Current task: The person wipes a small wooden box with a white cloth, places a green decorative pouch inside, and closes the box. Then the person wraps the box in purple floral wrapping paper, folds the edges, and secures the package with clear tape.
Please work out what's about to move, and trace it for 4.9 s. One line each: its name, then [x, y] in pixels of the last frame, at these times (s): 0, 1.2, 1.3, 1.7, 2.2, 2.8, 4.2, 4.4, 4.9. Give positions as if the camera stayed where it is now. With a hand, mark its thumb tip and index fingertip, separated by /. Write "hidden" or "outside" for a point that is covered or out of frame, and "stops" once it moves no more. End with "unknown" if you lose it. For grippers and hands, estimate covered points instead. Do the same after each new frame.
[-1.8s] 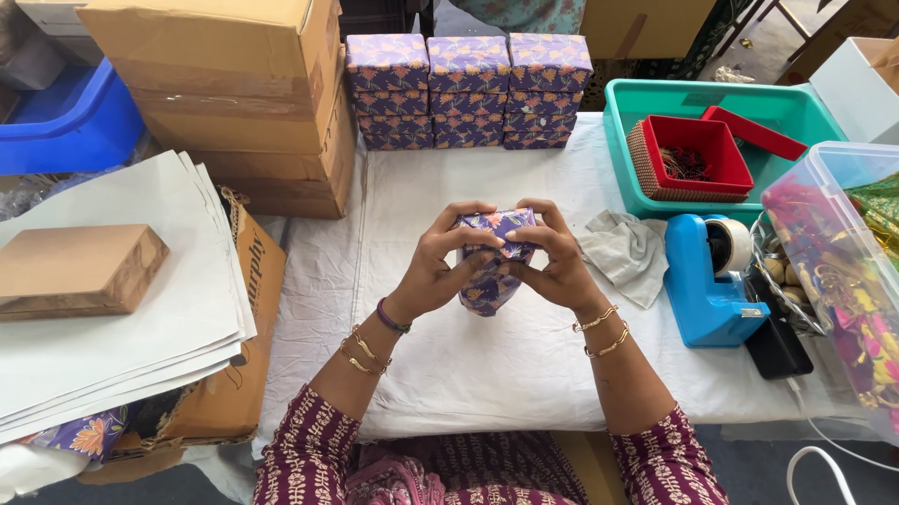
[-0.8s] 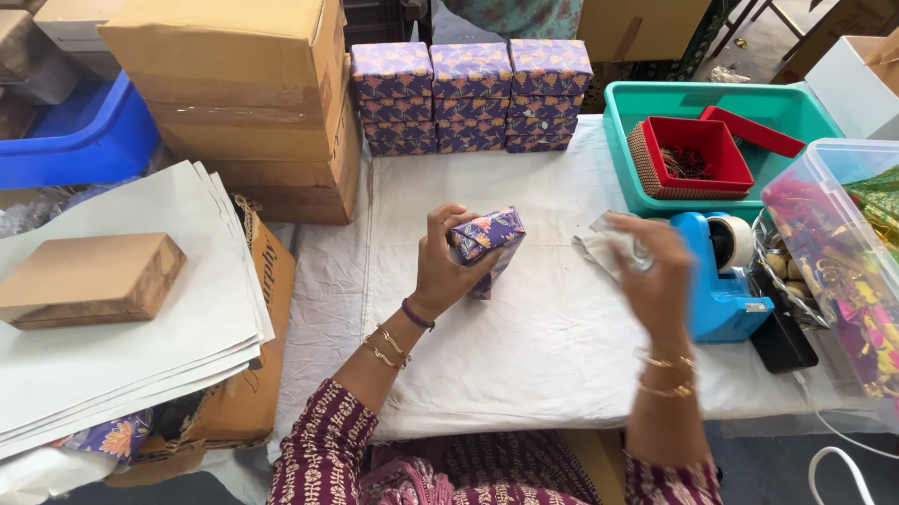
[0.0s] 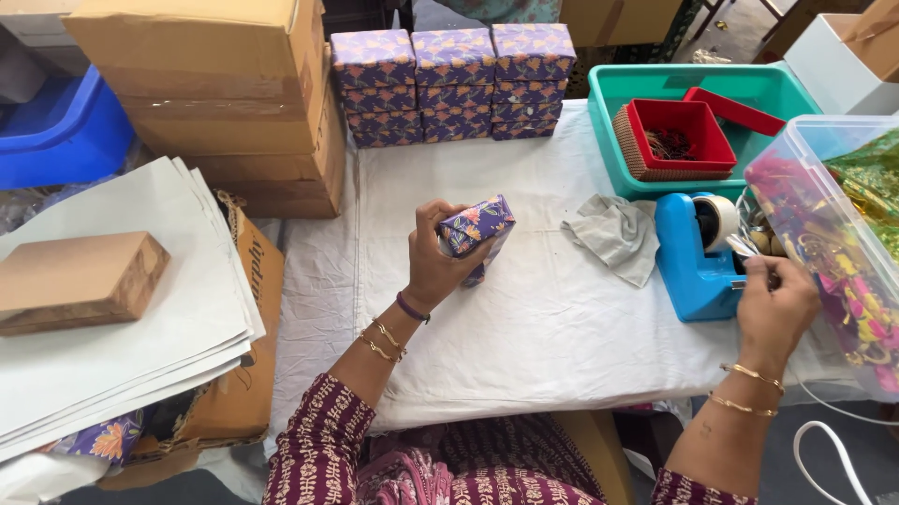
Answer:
box wrapped in purple floral paper: [476, 237] [476, 234] [474, 233] [472, 233] [480, 235] [410, 190] [479, 236] stops
strip of clear tape: [742, 247] [538, 265] [501, 248] [480, 227] hidden hidden hidden hidden hidden
left hand: [493, 241]/[454, 207] [467, 218]/[446, 218] [470, 221]/[448, 220] [471, 223]/[450, 222] [470, 226]/[451, 225] [340, 191]/[347, 192] [461, 230]/[468, 216] [464, 234]/[466, 212] [470, 228]/[452, 191]
right hand: [747, 264]/[752, 266] [544, 271]/[565, 257] [508, 251]/[535, 238] [484, 227]/[509, 222] [481, 223]/[532, 202] [465, 273]/[458, 261] [487, 245]/[490, 214] [494, 241]/[491, 213] [498, 237]/[508, 193]

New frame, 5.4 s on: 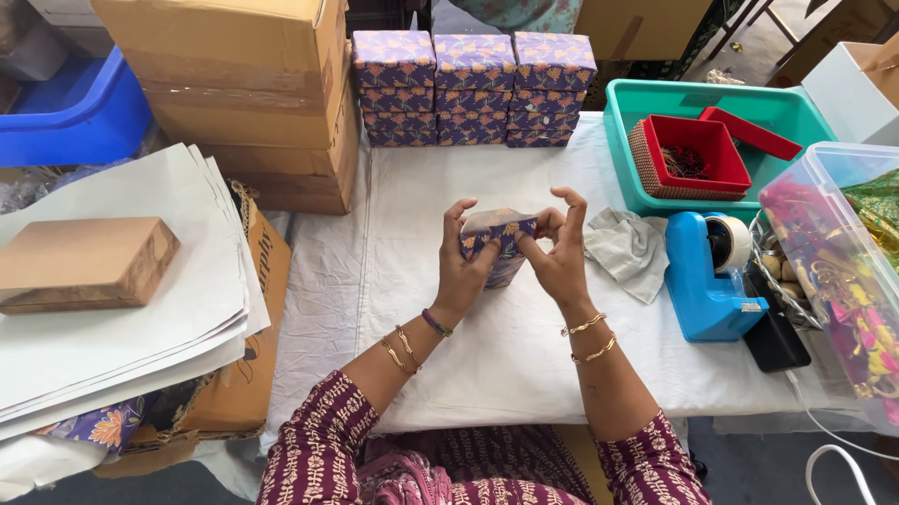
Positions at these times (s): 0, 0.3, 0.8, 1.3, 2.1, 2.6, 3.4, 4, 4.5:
left hand: [496, 243]/[475, 200] [488, 238]/[473, 199] [468, 230]/[459, 188] [485, 230]/[483, 198] [492, 236]/[503, 224] [498, 238]/[504, 218] [486, 239]/[500, 230] [491, 255]/[495, 244] [499, 249]/[499, 246]
right hand: [518, 236]/[552, 192] [507, 236]/[543, 197] [489, 239]/[510, 212] [498, 234]/[521, 218] [519, 233]/[512, 223] [512, 231]/[511, 225] [515, 235]/[509, 232] [507, 254]/[510, 243] [756, 270]/[755, 265]

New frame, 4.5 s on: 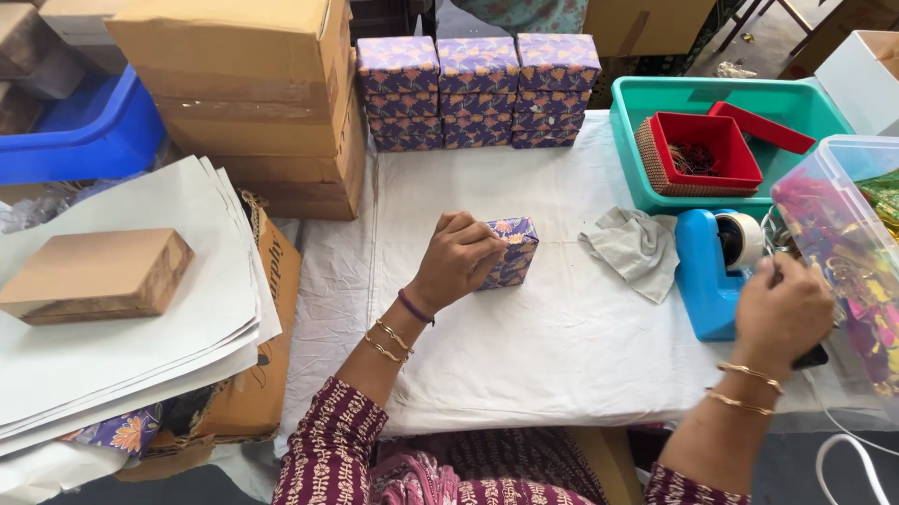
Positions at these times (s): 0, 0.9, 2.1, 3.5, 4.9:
box wrapped in purple floral paper: [504, 252] [505, 254] [502, 254] [495, 243] [498, 27]
strip of clear tape: [768, 252] [767, 310] [513, 244] hidden hidden
left hand: [503, 252]/[503, 249] [501, 255]/[501, 250] [503, 258]/[495, 238] [493, 262]/[489, 210] [482, 275]/[461, 189]
right hand: [765, 268]/[764, 264] [780, 310]/[826, 302] [515, 238]/[550, 233] [499, 276]/[508, 226] [524, 60]/outside

